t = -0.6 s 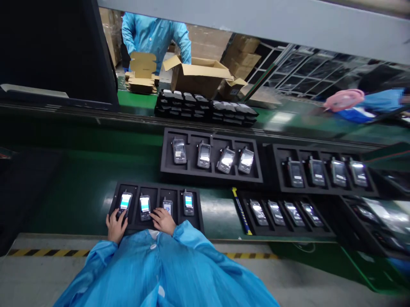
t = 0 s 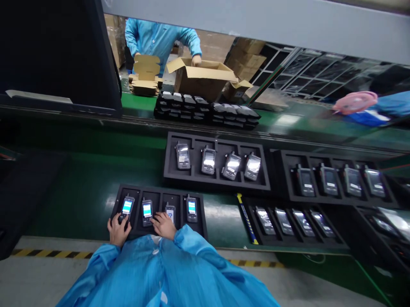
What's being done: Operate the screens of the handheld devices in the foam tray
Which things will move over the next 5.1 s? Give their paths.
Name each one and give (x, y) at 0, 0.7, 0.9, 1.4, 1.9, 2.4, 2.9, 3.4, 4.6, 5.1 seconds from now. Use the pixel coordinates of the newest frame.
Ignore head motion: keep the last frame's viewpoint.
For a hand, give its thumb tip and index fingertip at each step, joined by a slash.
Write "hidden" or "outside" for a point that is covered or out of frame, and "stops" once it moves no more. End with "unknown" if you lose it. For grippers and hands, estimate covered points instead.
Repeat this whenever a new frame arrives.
left hand: (127, 222)/(127, 216) (127, 223)/(127, 217) (127, 224)/(127, 218) (131, 213)/(126, 205) (130, 217)/(126, 208) (130, 215)/(127, 206) (128, 219)/(127, 211) (129, 219)/(124, 210) stops
right hand: (153, 226)/(150, 219) (154, 226)/(149, 221) (154, 226)/(149, 222) (150, 219)/(150, 207) (154, 222)/(152, 213) (155, 221)/(152, 211) (154, 221)/(151, 215) (153, 225)/(150, 221) (152, 220)/(150, 210) (149, 217)/(148, 206)

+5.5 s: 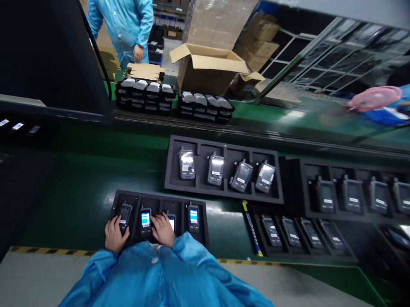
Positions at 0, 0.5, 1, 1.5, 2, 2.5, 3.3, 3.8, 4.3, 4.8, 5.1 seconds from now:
left hand: (126, 226)/(120, 216) (126, 226)/(119, 216) (126, 226)/(118, 215) (158, 239)/(157, 224) (166, 241)/(167, 229) (162, 235)/(168, 231) (164, 234)/(170, 232) (163, 234)/(169, 232) (165, 234)/(168, 231) (166, 235)/(170, 227) (167, 235)/(171, 227)
right hand: (151, 228)/(149, 217) (151, 232)/(148, 222) (161, 229)/(160, 216) (196, 232)/(199, 222) (193, 234)/(194, 225) (193, 235)/(193, 226) (194, 235)/(195, 225) (192, 224)/(195, 213) (175, 228)/(174, 218) (180, 231)/(178, 222) (194, 231)/(194, 220)

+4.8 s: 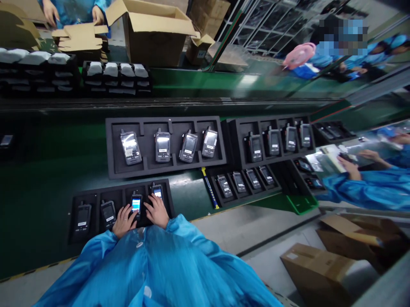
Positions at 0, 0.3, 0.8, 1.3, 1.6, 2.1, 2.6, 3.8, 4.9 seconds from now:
right hand: (147, 211)/(144, 203) (159, 206)/(158, 197) (160, 207)/(160, 196) (159, 206)/(162, 195) (159, 206)/(161, 196) (159, 206)/(161, 195) (158, 207)/(161, 195) (145, 208)/(142, 199) (145, 209)/(139, 201)

